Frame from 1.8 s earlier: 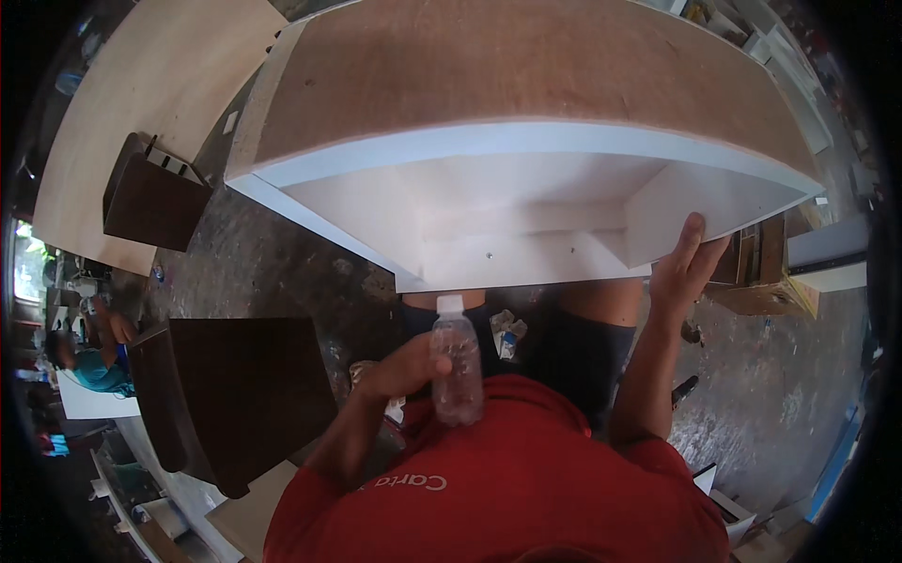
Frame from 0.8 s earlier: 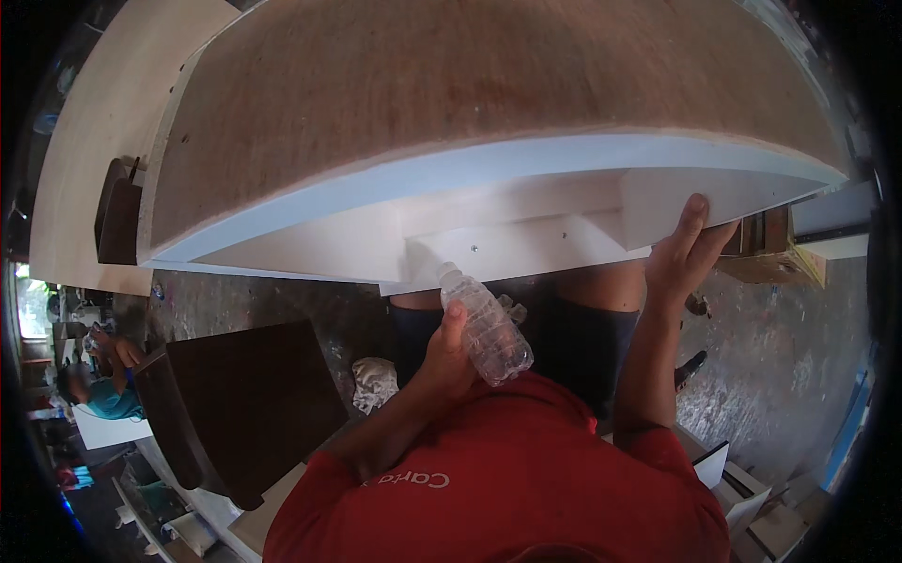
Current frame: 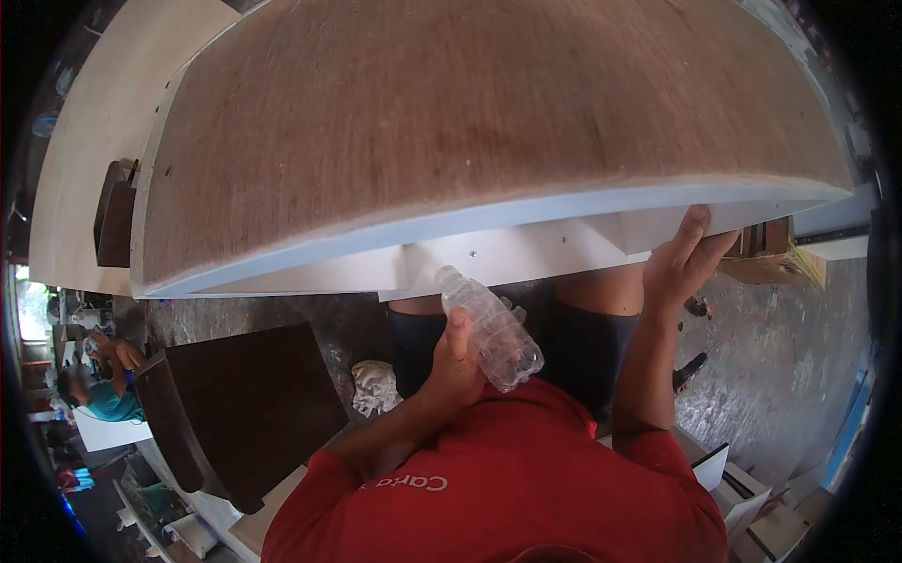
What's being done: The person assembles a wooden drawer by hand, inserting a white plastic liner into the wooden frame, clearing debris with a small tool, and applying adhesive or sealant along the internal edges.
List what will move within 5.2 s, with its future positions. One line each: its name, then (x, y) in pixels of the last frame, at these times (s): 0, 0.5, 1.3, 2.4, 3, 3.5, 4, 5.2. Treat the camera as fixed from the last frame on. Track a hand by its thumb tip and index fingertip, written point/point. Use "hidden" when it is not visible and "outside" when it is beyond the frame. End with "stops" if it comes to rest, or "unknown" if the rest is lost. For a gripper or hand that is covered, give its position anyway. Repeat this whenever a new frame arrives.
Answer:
wooden drawer with white interior: (482, 155) (495, 167) (519, 167) (483, 167) (590, 127) (576, 110) (553, 117) (435, 87)
clear plastic bottle: (493, 332) (518, 348) (557, 355) (488, 357) (375, 347) (380, 328) (378, 331) hidden
left hand: (444, 306)/(496, 303) (480, 316)/(525, 328) (538, 315)/(567, 341) (458, 332)/(496, 330) (395, 352)/(367, 328) (392, 324)/(369, 324) (384, 337)/(381, 346) (293, 229)/(279, 195)
right hand: (702, 207)/(725, 192) (699, 209)/(722, 193) (689, 208)/(716, 189) (702, 206)/(725, 196) (694, 211)/(717, 194) (706, 181)/(728, 175) (701, 177)/(719, 170) (667, 237)/(671, 225)

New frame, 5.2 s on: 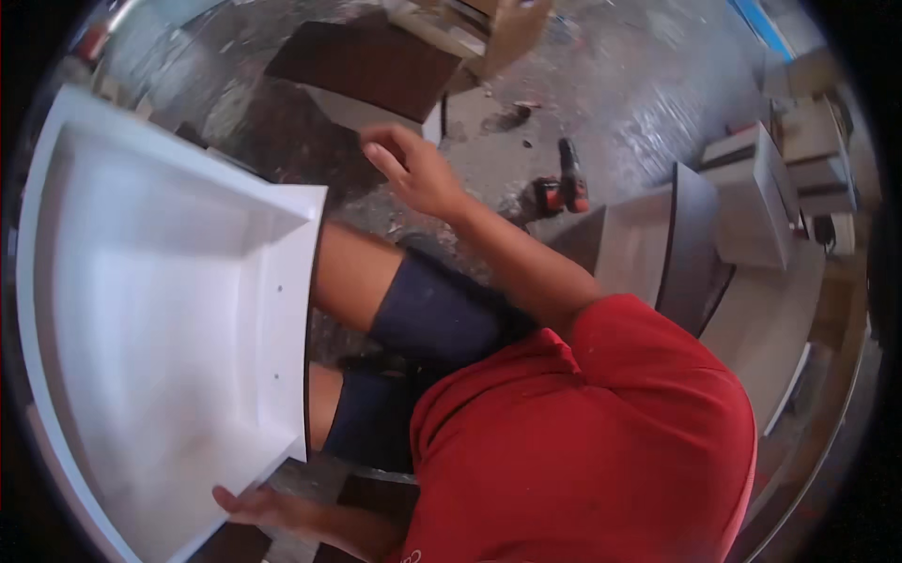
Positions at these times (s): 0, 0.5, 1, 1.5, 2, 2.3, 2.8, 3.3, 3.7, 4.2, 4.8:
wooden drawer with white interior: (162, 310) (146, 326) (163, 316) (174, 325) (168, 312) (166, 326) (195, 374) (209, 366) (196, 379) (208, 375) (219, 303)
small metal scraper blade: hidden hidden hidden hidden hidden hidden (304, 231) (291, 231) (302, 220) (288, 216) (302, 207)
left hand: (217, 480)/(197, 468) (204, 500)/(193, 474) (235, 492)/(221, 490) (243, 481)/(207, 468) (246, 473)/(206, 464) (257, 474)/(217, 476) (311, 479)/(258, 497) (332, 471)/(279, 484) (314, 483)/(273, 478) (327, 464)/(268, 477) (342, 440)/(287, 448)
right hand: (372, 154)/(369, 138) (521, 256)/(526, 256) (502, 268)/(507, 265) (504, 260)/(507, 257) (502, 258)/(507, 252) (470, 210)/(473, 203) (327, 237)/(333, 222) (311, 239)/(314, 222) (308, 223)/(306, 215) (307, 217)/(308, 211) (315, 209)/(319, 201)

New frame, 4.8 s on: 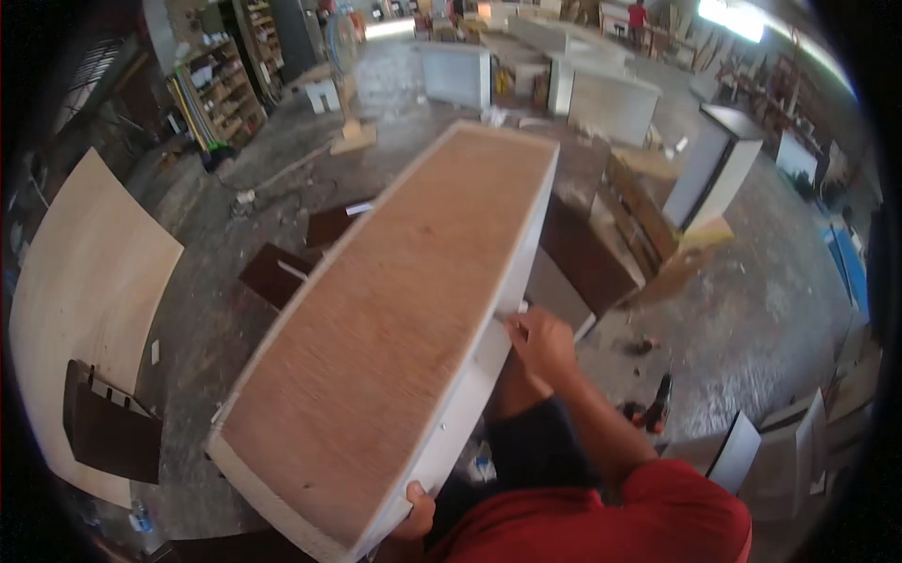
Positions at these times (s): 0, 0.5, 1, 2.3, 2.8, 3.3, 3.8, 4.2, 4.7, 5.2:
wooden drawer with white interior: (409, 331) (423, 314) (380, 361) (376, 385) (390, 349) (382, 334) (379, 338) (370, 378) (367, 382) (368, 389)
small metal scraper blade: (503, 320) (507, 332) (483, 343) hidden hidden hidden (475, 369) (466, 385) hidden hidden
left hand: (411, 487)/(362, 461) (427, 478)/(384, 451) (403, 483)/(375, 459) (421, 483)/(338, 459) (424, 459)/(309, 442) (409, 472)/(317, 460) (399, 472)/(330, 454) (406, 481)/(380, 462) (412, 480)/(381, 463) (402, 488)/(359, 470)
right hand: (513, 327)/(516, 324) (507, 341)/(508, 333) (498, 353)/(497, 348) (476, 402)/(474, 388) (488, 389)/(488, 366) (491, 379)/(494, 367) (483, 384)/(489, 371) (480, 394)/(483, 380) (485, 388)/(488, 371) (476, 414)/(477, 395)

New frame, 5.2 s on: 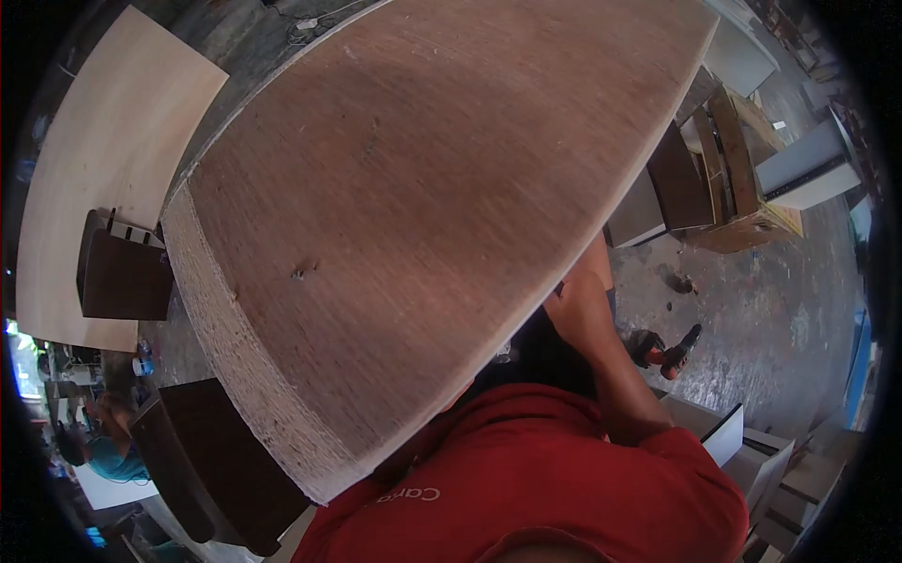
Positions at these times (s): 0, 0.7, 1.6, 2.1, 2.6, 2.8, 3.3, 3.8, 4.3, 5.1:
wooden drawer with white interior: (423, 218) (427, 216) (448, 205) (436, 208) (435, 204) (434, 211) (425, 203) (414, 209) (401, 226) (404, 218)
left hand: (428, 343)/(388, 312) (434, 341)/(391, 310) (443, 338)/(407, 303) (439, 339)/(395, 307) (440, 339)/(389, 304) (437, 344)/(391, 307) (438, 341)/(388, 303) (428, 334)/(425, 307) (439, 343)/(406, 304) (445, 338)/(445, 319)
right hand: (532, 280)/(537, 260) (531, 268)/(533, 254) (530, 267)/(533, 258) (534, 263)/(538, 252) (536, 261)/(540, 251) (536, 259)/(542, 243) (525, 274)/(531, 256) (524, 272)/(533, 256) (513, 288)/(521, 271) (526, 270)/(533, 255)

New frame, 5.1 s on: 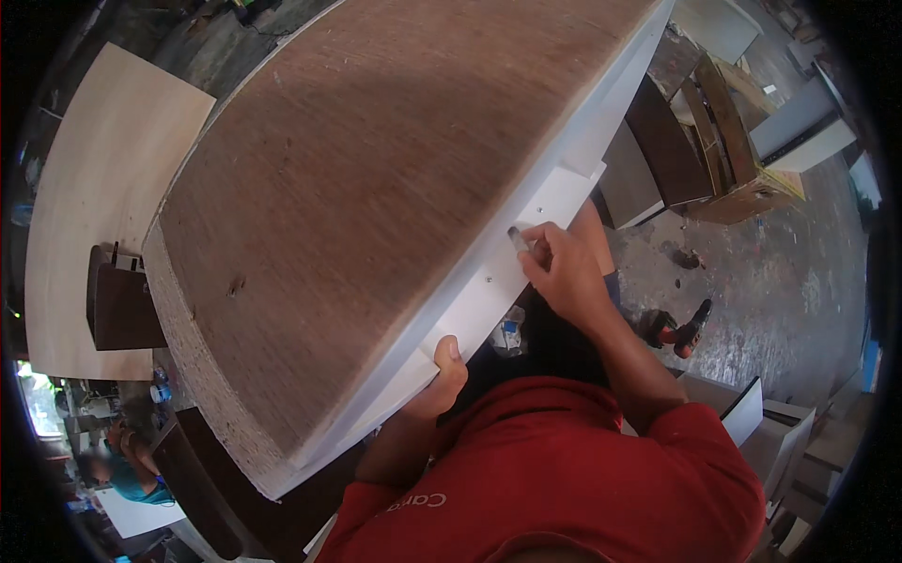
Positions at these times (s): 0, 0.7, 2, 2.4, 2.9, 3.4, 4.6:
wooden drawer with white interior: (388, 225) (390, 221) (386, 233) (427, 231) (443, 209) (371, 256) (362, 245)
small metal scraper blade: (519, 242) (506, 254) hidden hidden hidden (476, 273) (450, 299)
left hand: (441, 339)/(439, 321) (433, 341)/(432, 323) (424, 344)/(375, 319) (434, 341)/(405, 320) (448, 340)/(419, 312) (445, 355)/(392, 309) (410, 369)/(368, 321)
right hand: (522, 263)/(527, 246) (521, 268)/(524, 251) (525, 240)/(515, 241) (534, 239)/(523, 241) (532, 242)/(520, 245) (509, 263)/(500, 266) (476, 307)/(470, 305)

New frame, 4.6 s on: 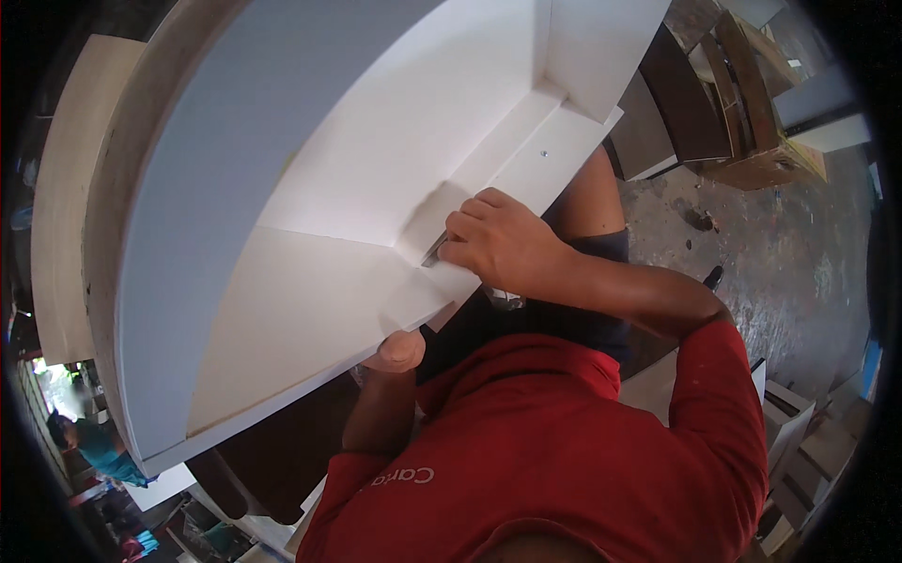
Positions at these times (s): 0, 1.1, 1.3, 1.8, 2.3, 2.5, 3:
wooden drawer with white interior: (338, 197) (341, 199) (340, 192) (352, 189) (356, 171) (361, 170) (379, 158)
small metal scraper blade: (435, 252) (456, 245) (447, 246) (489, 218) (497, 196) (530, 150) (576, 114)
right hand: (464, 261)/(458, 258) (488, 262)/(470, 246) (476, 269)/(458, 253) (510, 232)/(497, 215) (529, 204)/(517, 190) (557, 165)/(548, 151) (590, 132)/(588, 120)

